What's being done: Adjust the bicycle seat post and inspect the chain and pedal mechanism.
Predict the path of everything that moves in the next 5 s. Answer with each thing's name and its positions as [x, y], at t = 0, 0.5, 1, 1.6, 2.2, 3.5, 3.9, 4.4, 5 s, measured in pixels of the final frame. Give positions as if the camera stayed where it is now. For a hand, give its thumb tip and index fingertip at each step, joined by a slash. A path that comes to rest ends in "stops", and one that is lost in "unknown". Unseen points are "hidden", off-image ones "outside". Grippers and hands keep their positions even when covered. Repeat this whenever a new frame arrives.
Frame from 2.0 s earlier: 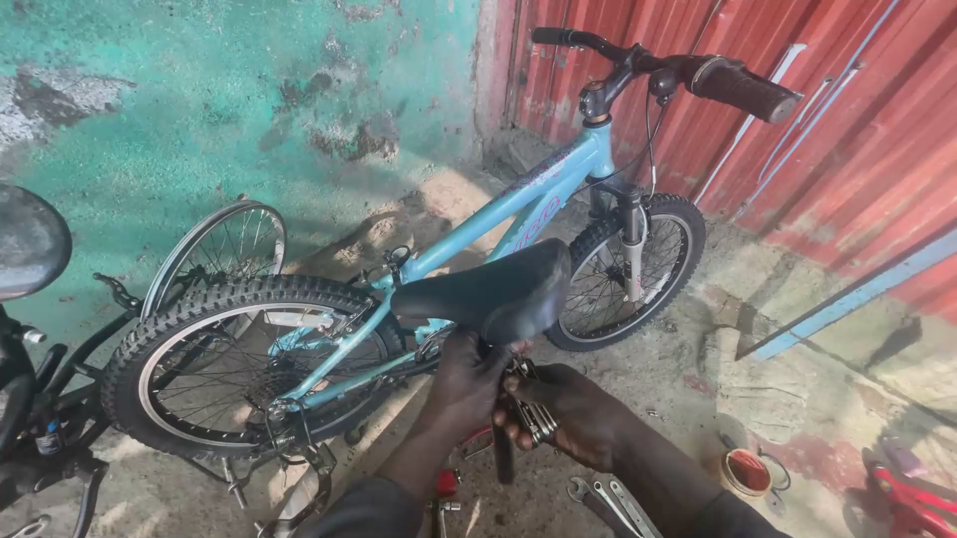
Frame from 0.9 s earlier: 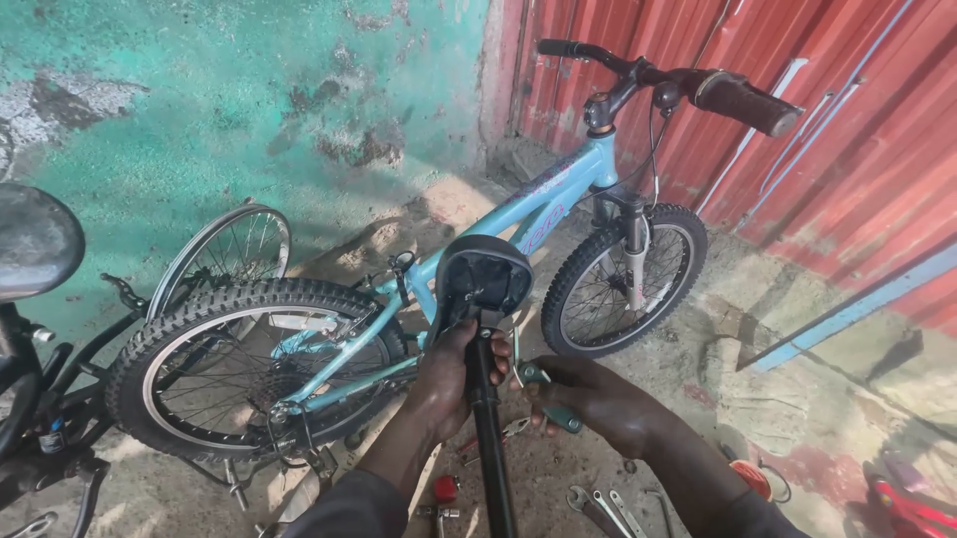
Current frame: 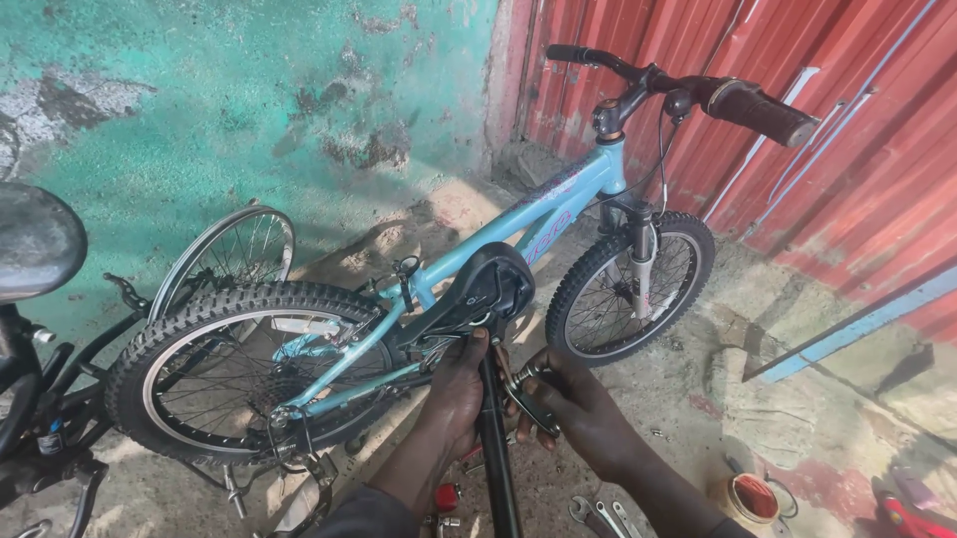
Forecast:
black bicycle saddle with seat post: [484, 308] [484, 309] [479, 310] [483, 315] [479, 319] [446, 295] [495, 307] [520, 330] [518, 332]
folding hex key multi-tool: [528, 399] [525, 397] [526, 408] [522, 398] [521, 400] [532, 402] [610, 353] [605, 365] [572, 396]
left hand: [482, 322]/[501, 364] [483, 326]/[501, 364] [482, 327]/[498, 356] [486, 337]/[498, 366] [507, 349]/[499, 362] [476, 320]/[496, 316] [529, 359]/[534, 350] [531, 366]/[533, 357] [513, 360]/[519, 350]
right hand: [526, 381]/[529, 389] [522, 379]/[519, 393] [521, 387]/[525, 405] [521, 384]/[523, 398] [504, 398]/[517, 418] [536, 366]/[513, 388] [600, 337]/[599, 283] [580, 344]/[584, 311] [550, 360]/[547, 351]

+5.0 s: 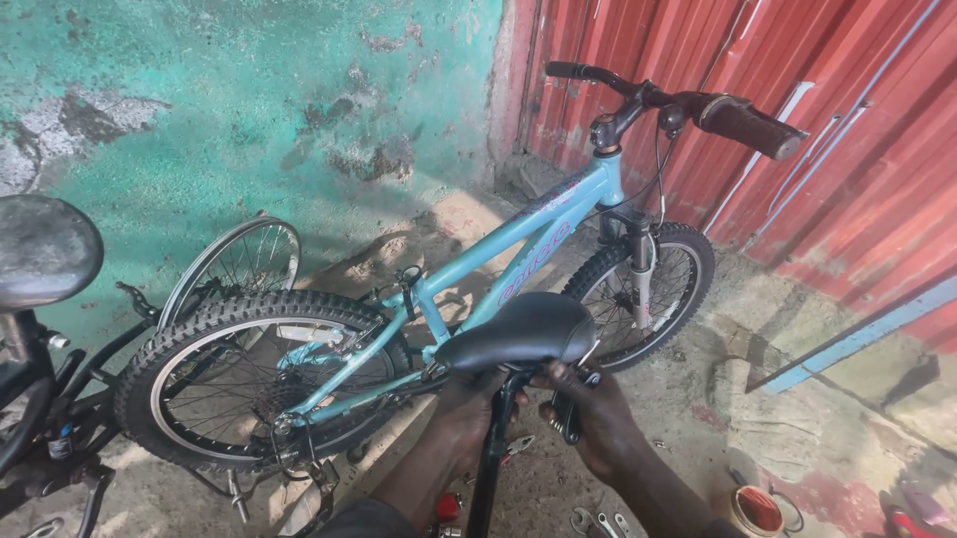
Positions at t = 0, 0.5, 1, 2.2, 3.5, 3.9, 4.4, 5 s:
black bicycle saddle with seat post: [517, 341] [493, 332] [477, 304] [516, 313] [490, 336] [503, 339] [526, 350] [552, 337]
folding hex key multi-tool: [570, 403] [555, 420] [530, 423] [593, 360] [560, 381] [554, 389] [580, 402] [589, 398]
left hand: [512, 368]/[519, 359] [504, 365]/[506, 382] [472, 336]/[467, 328] [518, 359]/[510, 330] [488, 356]/[506, 384] [497, 346]/[466, 317] [519, 364]/[481, 348] [532, 378]/[507, 344]
right hand: [549, 368]/[546, 359] [518, 413]/[522, 401] [490, 440]/[491, 417] [536, 383]/[571, 311] [524, 381]/[519, 348] [508, 400]/[520, 382] [544, 385]/[556, 340] [579, 362]/[585, 321]

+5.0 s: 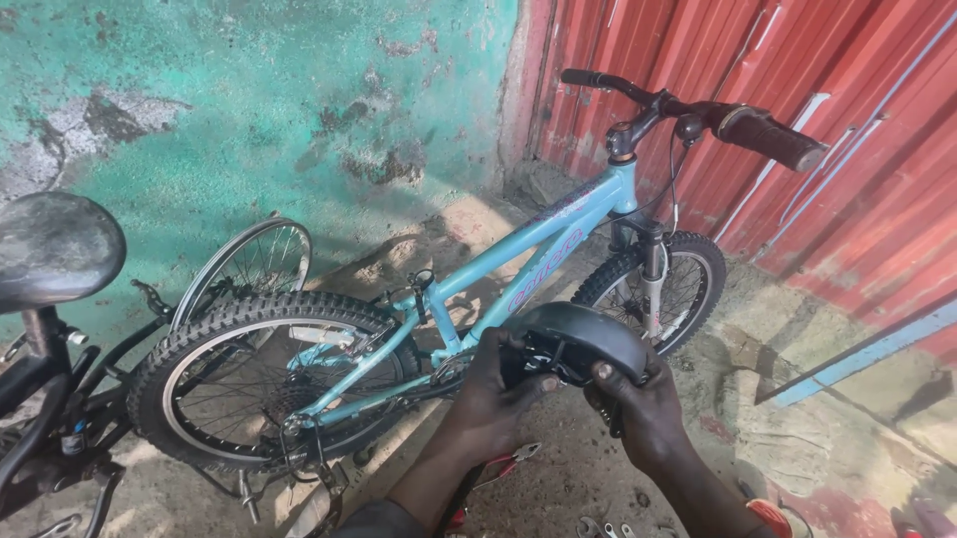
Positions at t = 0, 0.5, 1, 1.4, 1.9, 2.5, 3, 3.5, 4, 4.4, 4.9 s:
black bicycle saddle with seat post: [568, 342] [569, 343] [563, 342] [554, 341] [449, 294] [456, 288] [491, 300] [495, 304] [517, 313] [505, 299] [507, 309]
folding hex key multi-tool: [606, 405] [604, 406] [613, 405] [626, 371] [531, 458] [538, 448] [552, 419] [587, 415] [579, 430] [555, 407] [599, 378]
left hand: [548, 383]/[524, 349] [557, 377]/[538, 346] [550, 376]/[552, 347] [548, 381]/[543, 354] [457, 316]/[451, 315] [467, 328]/[446, 293] [502, 343]/[488, 309] [501, 346]/[487, 314] [529, 360]/[517, 353] [489, 323]/[493, 318] [497, 335]/[506, 340]
right hand: [596, 368]/[601, 327] [593, 370]/[599, 329] [579, 372]/[594, 343] [576, 366]/[585, 349] [495, 477]/[495, 473] [504, 458]/[506, 469] [527, 404]/[527, 432] [570, 374]/[574, 386] [559, 393]/[558, 403] [547, 406]/[532, 369] [559, 381]/[577, 349]

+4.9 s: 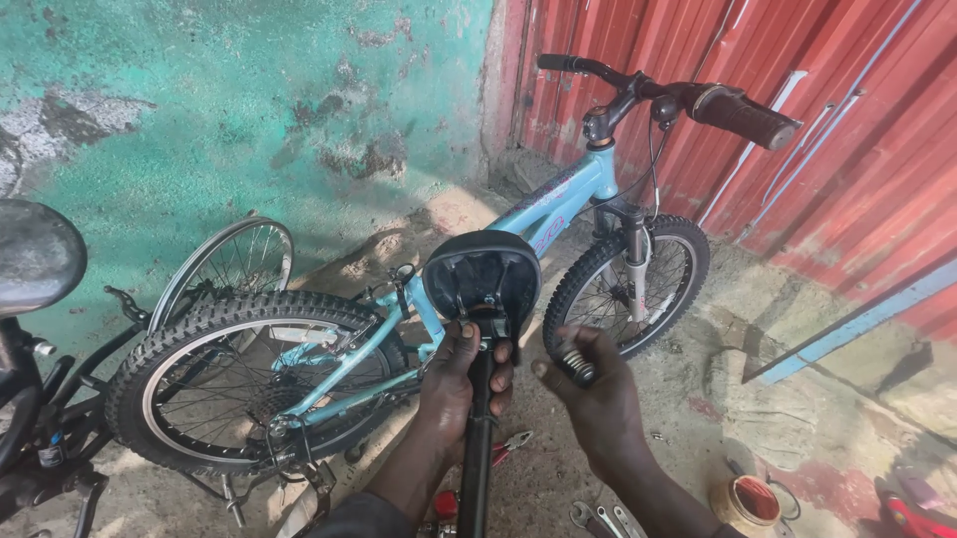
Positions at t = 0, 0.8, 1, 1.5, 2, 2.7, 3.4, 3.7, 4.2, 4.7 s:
black bicycle saddle with seat post: [483, 300] [497, 305] [497, 302] [504, 296] [531, 311] [516, 307] [512, 323] [515, 326] [509, 329] [505, 323]
folding hex key multi-tool: [577, 366] [567, 370] [566, 369] [574, 374] [572, 374] [562, 370] [578, 378] [577, 378] [566, 386] [561, 398]
left hand: [474, 327]/[483, 331] [475, 330]/[509, 333] [472, 329]/[511, 329] [492, 331]/[503, 322] [501, 341]/[528, 326] [489, 341]/[499, 322] [532, 372]/[520, 328] [533, 373]/[525, 338] [525, 374]/[523, 333] [524, 366]/[518, 335]
right hand: [538, 371]/[555, 338] [539, 369]/[543, 344] [539, 369]/[544, 332] [540, 359]/[539, 341] [541, 359]/[532, 348] [533, 358]/[535, 344] [553, 351]/[576, 337] [555, 351]/[577, 336] [550, 356]/[570, 352] [569, 351]/[556, 356]

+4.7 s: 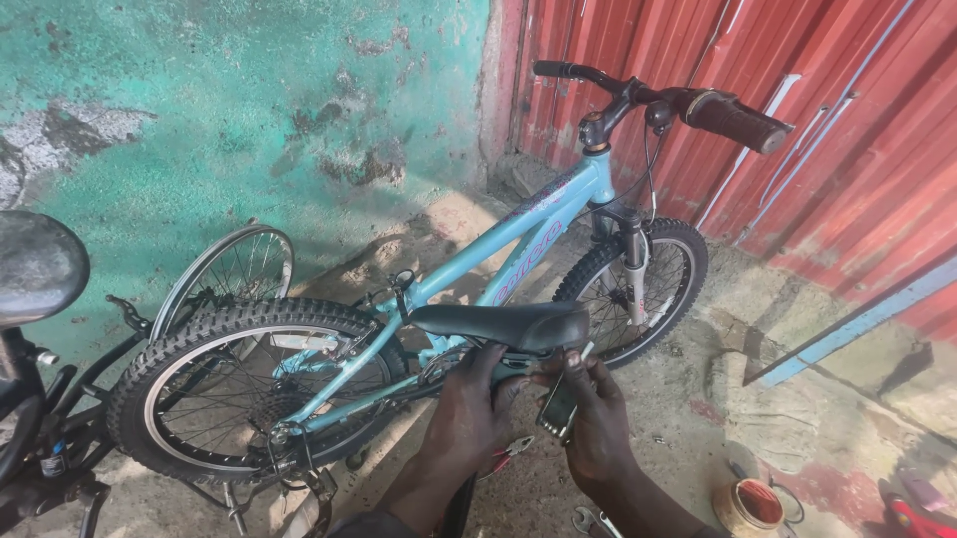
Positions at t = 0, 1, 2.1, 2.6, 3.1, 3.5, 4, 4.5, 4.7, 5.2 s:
black bicycle saddle with seat post: [505, 329] [510, 320] [509, 322] [534, 318] [534, 315] [525, 322] [480, 305] [470, 302] [469, 304] [458, 299]
folding hex key multi-tool: [562, 403] [557, 385] [556, 418] [555, 412] [556, 406] [560, 410] [503, 440] [507, 435] stops
left hand: [524, 372]/[518, 341] [516, 360]/[521, 330] [514, 363]/[527, 338] [531, 370]/[525, 329] [532, 369]/[487, 348] [536, 364]/[517, 354] [500, 337]/[474, 343] [494, 335]/[481, 327] [494, 334]/[474, 328] [478, 326]/[474, 325]
right hand: [569, 357]/[556, 361] [525, 392]/[529, 346] [526, 379]/[521, 348] [545, 362]/[541, 339] [549, 357]/[547, 338] [550, 359]/[537, 360] [464, 458]/[467, 448] [470, 447]/[475, 440] [478, 453]/[485, 447] [478, 443]/[484, 436]

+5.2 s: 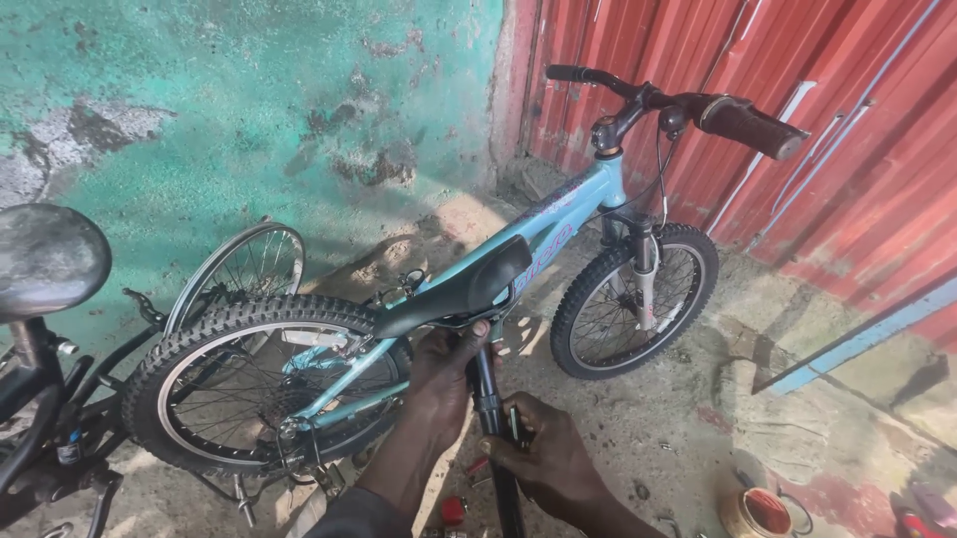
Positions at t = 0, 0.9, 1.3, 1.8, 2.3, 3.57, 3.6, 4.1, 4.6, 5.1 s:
black bicycle saddle with seat post: [468, 297] [481, 305] [512, 324] [521, 328] [513, 328] [512, 332] [512, 332] [517, 336] [509, 343] [527, 325]
folding hex key multi-tool: [520, 429] [536, 412] [569, 420] [571, 420] [569, 421] [567, 421] [567, 421] [566, 424] [552, 393] [570, 402]
left hand: [487, 325]/[483, 323] [498, 329]/[490, 336] [532, 353]/[523, 351] [540, 372]/[516, 365] [525, 355]/[519, 356] [525, 356]/[526, 358] [525, 356]/[524, 357] [530, 357]/[534, 358] [512, 365]/[521, 367] [532, 371]/[503, 357]
right hand: [485, 441]/[492, 433] [501, 423]/[504, 421] [528, 387]/[541, 379] [531, 379]/[531, 356] [527, 383]/[531, 357] [524, 389]/[529, 368] [523, 391]/[531, 371] [526, 393]/[533, 402] [525, 396]/[528, 401] [540, 377]/[551, 391]

